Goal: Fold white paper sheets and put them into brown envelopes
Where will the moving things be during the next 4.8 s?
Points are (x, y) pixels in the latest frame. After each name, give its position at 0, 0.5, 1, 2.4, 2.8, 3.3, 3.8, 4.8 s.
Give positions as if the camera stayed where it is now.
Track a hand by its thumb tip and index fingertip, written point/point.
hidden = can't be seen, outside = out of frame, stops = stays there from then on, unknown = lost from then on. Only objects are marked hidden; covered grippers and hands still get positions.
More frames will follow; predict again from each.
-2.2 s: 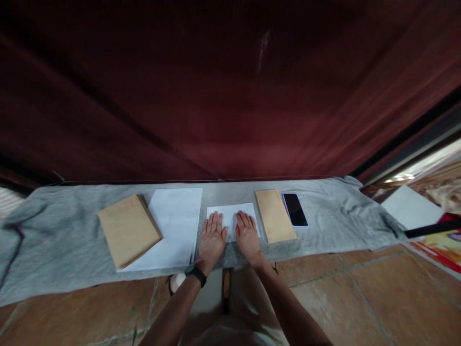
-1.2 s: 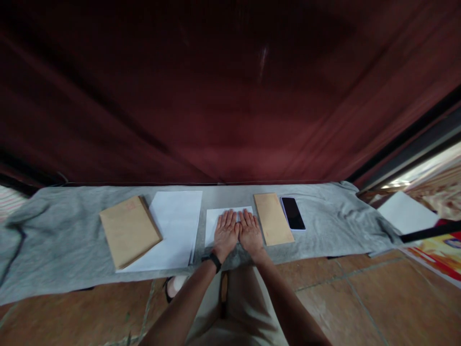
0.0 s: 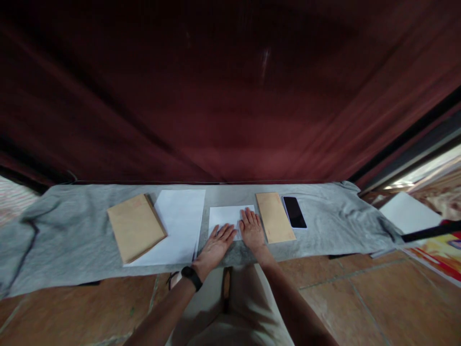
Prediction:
left hand: (225, 242)/(237, 235) (230, 242)/(235, 234) (233, 223)/(234, 211) (233, 221)/(233, 209) (234, 221)/(234, 209) (228, 220)/(227, 209) (235, 235)/(237, 222) (234, 229)/(235, 217)
right hand: (242, 222)/(243, 211) (241, 223)/(243, 212) (242, 223)/(243, 212) (240, 225)/(242, 213) (247, 257)/(248, 241) (236, 221)/(237, 211) (239, 222)/(238, 211) (241, 223)/(240, 212)

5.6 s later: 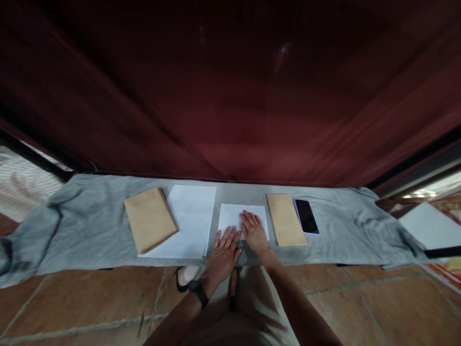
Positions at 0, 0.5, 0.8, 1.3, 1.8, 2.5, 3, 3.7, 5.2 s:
left hand: (239, 249)/(240, 234) (244, 233)/(244, 220) (243, 222)/(243, 211) (237, 225)/(239, 213) (243, 223)/(244, 211) (237, 222)/(233, 210) (244, 233)/(245, 221) (244, 233)/(245, 220) (239, 221)/(236, 209)
right hand: (243, 226)/(240, 216) (248, 225)/(248, 214) (249, 225)/(248, 214) (242, 218)/(241, 210) (252, 221)/(254, 211) (252, 221)/(254, 210) (255, 224)/(258, 212) (253, 247)/(257, 234) (252, 232)/(253, 219)

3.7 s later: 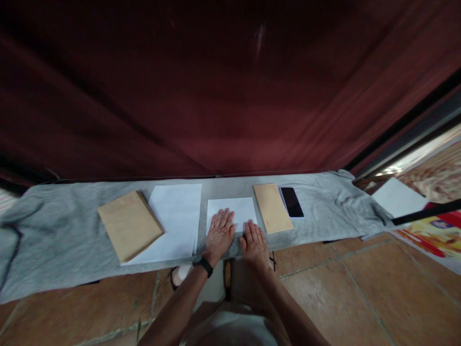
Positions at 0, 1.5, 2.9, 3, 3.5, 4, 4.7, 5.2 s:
left hand: (233, 227)/(233, 214) (227, 216)/(223, 204) (232, 231)/(232, 218) (230, 235)/(231, 222) (229, 239)/(233, 227) (231, 226)/(235, 216) (232, 219)/(234, 209) (227, 252)/(229, 236)
right hand: (242, 239)/(246, 225) (241, 224)/(241, 212) (236, 210)/(238, 200) (236, 210)/(238, 200) (234, 235)/(232, 222) (238, 239)/(233, 231) stops

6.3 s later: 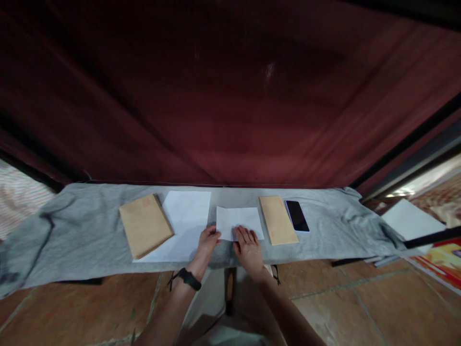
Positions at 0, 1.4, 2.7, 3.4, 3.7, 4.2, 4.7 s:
left hand: (222, 234)/(221, 229) (224, 227)/(223, 219) (244, 238)/(241, 226) (231, 238)/(228, 226) (250, 228)/(250, 219) (241, 218)/(242, 208) (230, 226)/(229, 215)
right hand: (237, 243)/(235, 229) (254, 229)/(241, 223) (236, 248)/(234, 234) (241, 238)/(240, 226) (240, 243)/(241, 228) (242, 238)/(240, 226) (242, 239)/(241, 226)

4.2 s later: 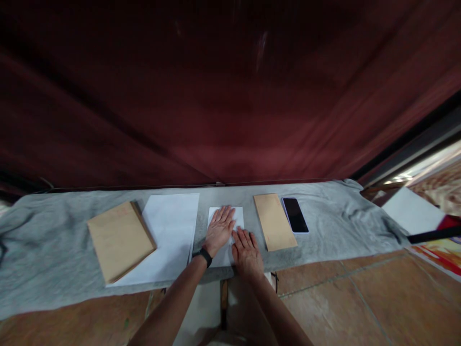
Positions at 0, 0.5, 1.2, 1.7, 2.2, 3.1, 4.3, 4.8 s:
left hand: (233, 222)/(235, 211) (222, 233)/(220, 219) (224, 252)/(226, 235) (221, 251)/(221, 235) (220, 249)/(219, 235) (217, 251)/(211, 235) (221, 274)/(216, 254) (237, 252)/(235, 234)
right hand: (235, 246)/(233, 232) (235, 247)/(233, 232) (226, 248)/(228, 234) (227, 246)/(227, 234) (233, 247)/(236, 233) (237, 249)/(238, 234) (235, 265)/(235, 248) (236, 266)/(235, 249)

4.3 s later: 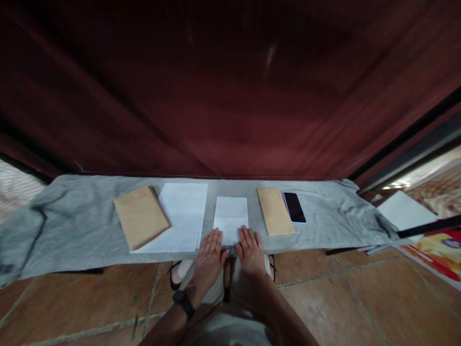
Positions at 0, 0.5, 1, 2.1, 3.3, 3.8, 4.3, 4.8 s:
folded white paper sheet: (230, 220) (230, 220) (231, 219) (230, 211) (231, 220) stops
left hand: (226, 251)/(222, 234) (241, 233)/(239, 219) (228, 232)/(223, 218) (220, 203)/(217, 201) (214, 242)/(228, 234) (208, 242)/(224, 232) (241, 220)/(242, 211) (236, 208)/(238, 199)
right hand: (239, 245)/(239, 231) (240, 246)/(239, 232) (250, 225)/(247, 217) (245, 201)/(245, 203) (250, 233)/(241, 227) (234, 236)/(229, 226) (232, 238)/(229, 228) (231, 236)/(228, 224)

